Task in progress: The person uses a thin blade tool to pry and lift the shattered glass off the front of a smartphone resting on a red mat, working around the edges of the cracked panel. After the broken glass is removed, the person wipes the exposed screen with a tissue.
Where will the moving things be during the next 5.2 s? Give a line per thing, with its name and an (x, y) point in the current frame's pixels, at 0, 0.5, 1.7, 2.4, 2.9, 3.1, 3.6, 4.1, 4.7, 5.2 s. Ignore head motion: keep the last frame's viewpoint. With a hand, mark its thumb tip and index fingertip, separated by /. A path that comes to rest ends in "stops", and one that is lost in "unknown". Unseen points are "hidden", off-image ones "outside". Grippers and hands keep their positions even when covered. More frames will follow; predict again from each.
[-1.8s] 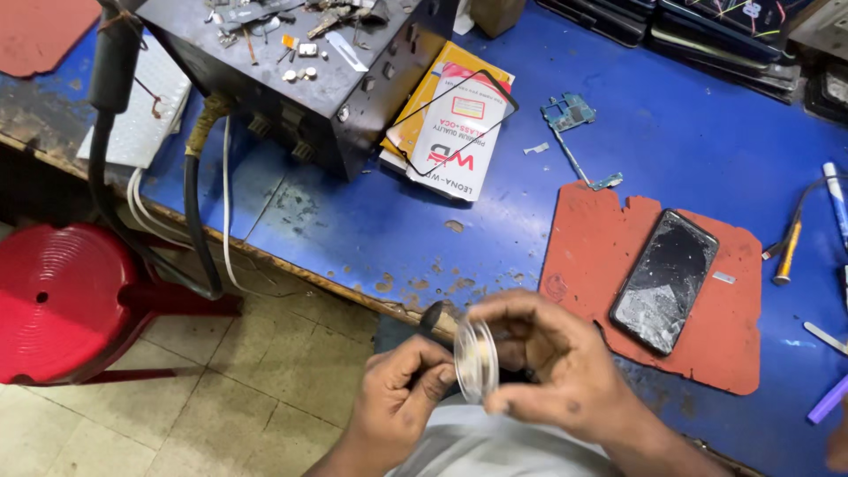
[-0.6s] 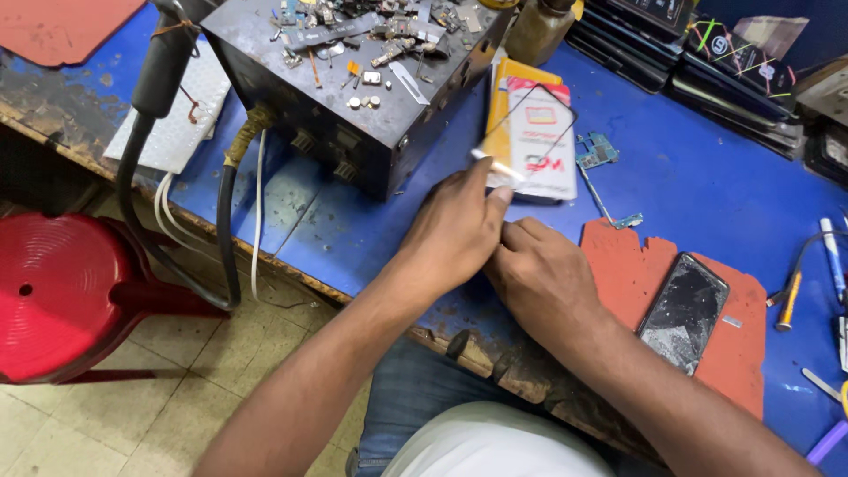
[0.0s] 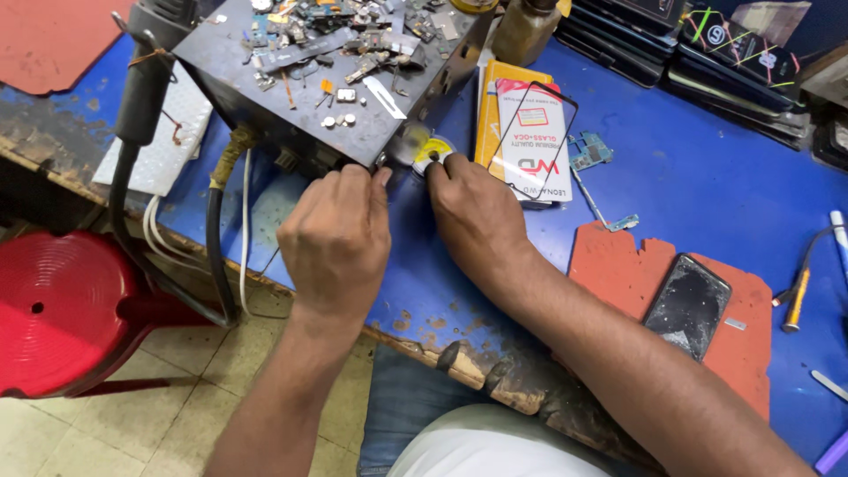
cracked black smartphone: (686, 311) (686, 311) (694, 333) (690, 327) (684, 327) (680, 328) (668, 338) (666, 341) (668, 341) (675, 335)
red-handled tool with thin metal rod: hidden outside outside outside (831, 380) (838, 380) outside stops
left hand: (388, 169)/(365, 194) (364, 186)/(348, 212) (664, 397)/(692, 323) (664, 394)/(684, 317) (650, 382)/(656, 327) (638, 375)/(651, 321) (621, 366)/(644, 317) (618, 368)/(649, 311) (620, 379)/(625, 315) (629, 358)/(632, 303)
right hand: (445, 186)/(439, 179) (439, 193)/(449, 133) outside (843, 424)/outside (789, 388)/(828, 346) (756, 377)/(782, 315) (694, 386)/(663, 302) (685, 386)/(663, 297) (677, 386)/(665, 300) (684, 384)/(680, 296)

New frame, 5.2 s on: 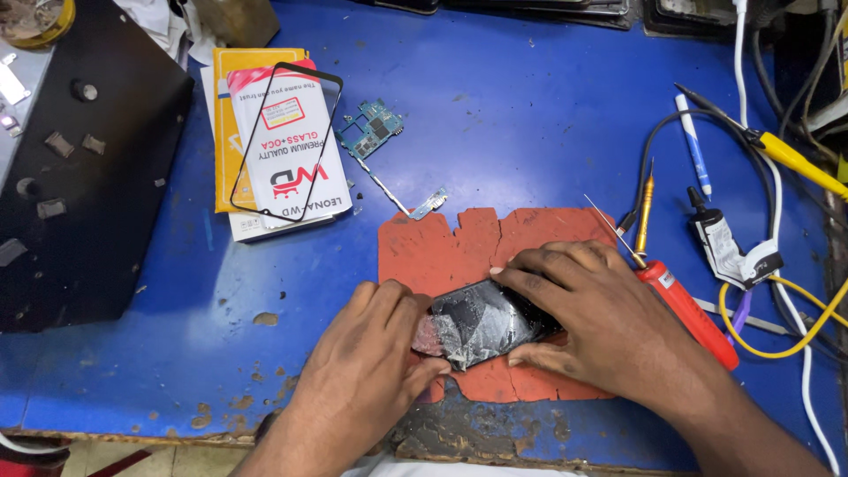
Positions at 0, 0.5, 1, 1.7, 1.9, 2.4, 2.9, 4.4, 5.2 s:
cracked black smartphone: (501, 315) (508, 306) (507, 304) (509, 304) (517, 306) (516, 306) (518, 306) (502, 304) (501, 308)
crumpled clear film scrap: (427, 337) (434, 332) (322, 291) (317, 299) stops
left hand: (440, 372)/(428, 310) (417, 344)/(396, 338) (307, 297)/(294, 284) (484, 349)/(482, 288) (485, 352)/(488, 292) (475, 352)/(489, 294) (467, 345)/(497, 301) (464, 369)/(467, 310) (472, 365)/(459, 317)
right hand: (517, 368)/(498, 269) (509, 359)/(505, 260) (502, 358)/(507, 262) (516, 360)/(507, 254) (518, 359)/(506, 256) (516, 361)/(503, 256) (515, 361)/(502, 256) (507, 365)/(495, 257) (507, 364)/(495, 260)

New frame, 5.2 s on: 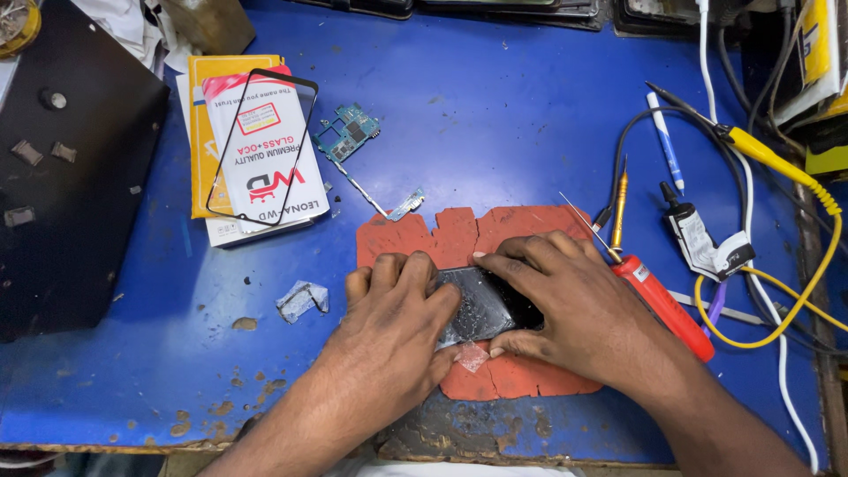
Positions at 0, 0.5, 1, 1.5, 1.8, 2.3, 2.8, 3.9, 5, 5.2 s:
cracked black smartphone: (484, 301) (480, 302) (479, 298) (480, 302) (483, 302) (490, 303) (480, 283) stops
red-handled tool with thin metal rod: (661, 306) (661, 306) (661, 306) (661, 306) (656, 302) (649, 294) (628, 337) (540, 357) (530, 368) (532, 372)
flat clear film scrap: (472, 356) (472, 356) (471, 340) (335, 303) (254, 280) (268, 286) stops
left hand: (457, 358)/(442, 311) (395, 364)/(388, 333) (437, 375)/(469, 344) (376, 371)/(403, 350) (261, 296)/(264, 271) (438, 358)/(434, 275) (476, 376)/(429, 293) (434, 346)/(424, 260) (442, 358)/(427, 263) (441, 360)/(427, 266)
right hand: (491, 356)/(477, 254) (489, 360)/(478, 252) (493, 355)/(481, 252) (494, 357)/(477, 254) (529, 329)/(531, 233) (626, 312)/(657, 253) (596, 346)/(613, 293) (525, 374)/(538, 321) (525, 386)/(523, 329) (537, 388)/(530, 336)

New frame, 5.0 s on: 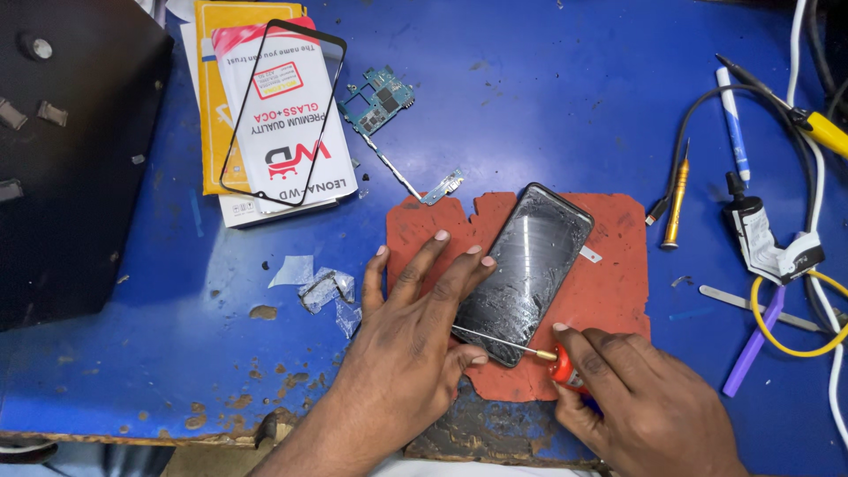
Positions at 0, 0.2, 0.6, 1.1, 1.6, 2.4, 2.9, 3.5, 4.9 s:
red-handled tool with thin metal rod: (568, 367) (571, 371) (643, 355) (654, 350) (643, 359) (630, 372) (626, 379) (621, 387) (614, 400)
left hand: (481, 356)/(473, 255) (480, 359)/(472, 258) (515, 383)/(485, 277) (522, 364)/(483, 279) (519, 366)/(477, 283) (522, 368)/(476, 285) (521, 367)/(476, 285) (524, 370)/(477, 286) (527, 366)/(481, 291)
right hand: (562, 385)/(565, 327) (575, 389)/(572, 335) (617, 370)/(638, 313) (634, 365)/(658, 310) (617, 375)/(642, 319) (611, 393)/(628, 331) (612, 396)/(625, 337) (612, 402)/(620, 347) (612, 414)/(611, 357)

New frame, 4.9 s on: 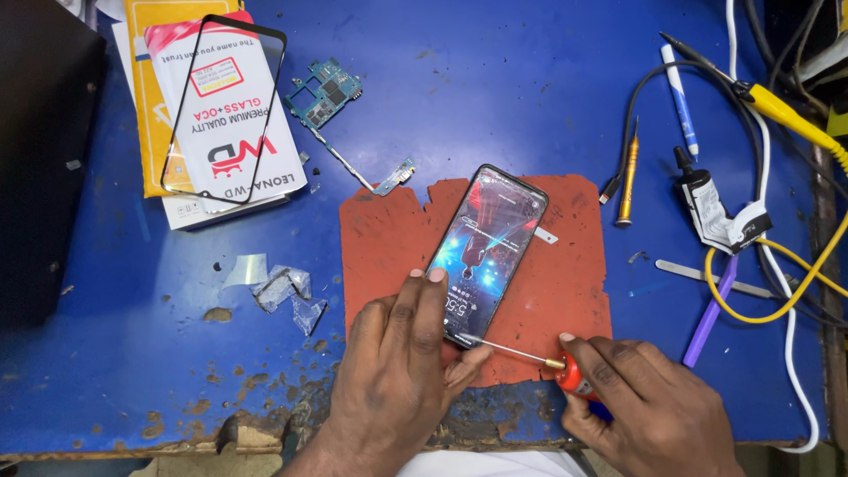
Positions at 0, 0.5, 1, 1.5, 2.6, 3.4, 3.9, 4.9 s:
red-handled tool with thin metal rod: (575, 375) (572, 379) (572, 379) (558, 430) (581, 322) (567, 334) (564, 338) (561, 352)
left hand: (488, 348)/(432, 276) (484, 362)/(437, 294) (486, 363)/(444, 299) (427, 438)/(426, 435) (479, 348)/(432, 276) (481, 355)/(423, 289) (480, 356)/(421, 287) (474, 355)/(420, 297)
right hand: (577, 390)/(572, 333) (576, 393)/(567, 339) (578, 394)/(566, 336) (566, 433)/(561, 389) (570, 339)/(577, 282) (551, 349)/(563, 293) (546, 355)/(563, 303) (557, 370)/(556, 313)

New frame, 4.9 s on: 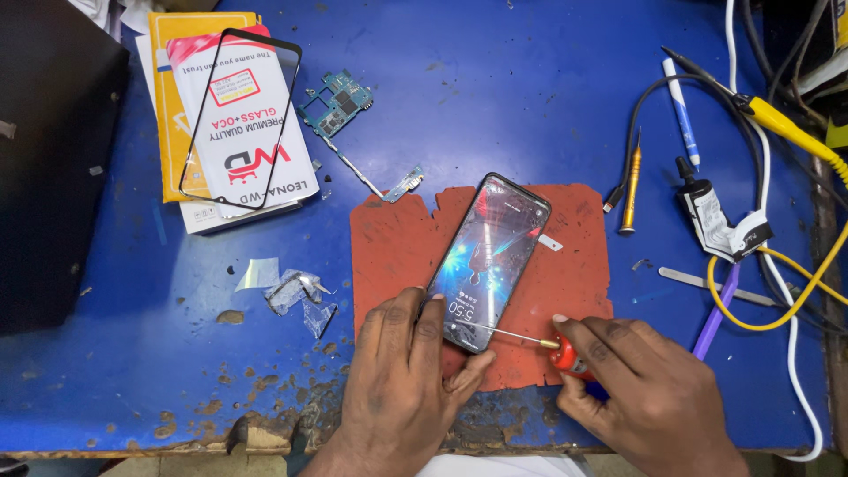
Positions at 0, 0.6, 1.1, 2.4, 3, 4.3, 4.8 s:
red-handled tool with thin metal rod: (570, 356) (566, 419) (596, 343) (560, 361) (561, 368) (598, 350) (586, 374)
left hand: (484, 358)/(432, 300) (424, 429)/(417, 426) (329, 333)/(346, 292) (490, 358)/(431, 294) unknown
right hand: (566, 374)/(566, 317) (589, 411)/(574, 376) (594, 374)/(593, 306) (555, 384)/(556, 323) (564, 385)/(555, 330) (586, 376)/(591, 314) (592, 389)/(578, 334)

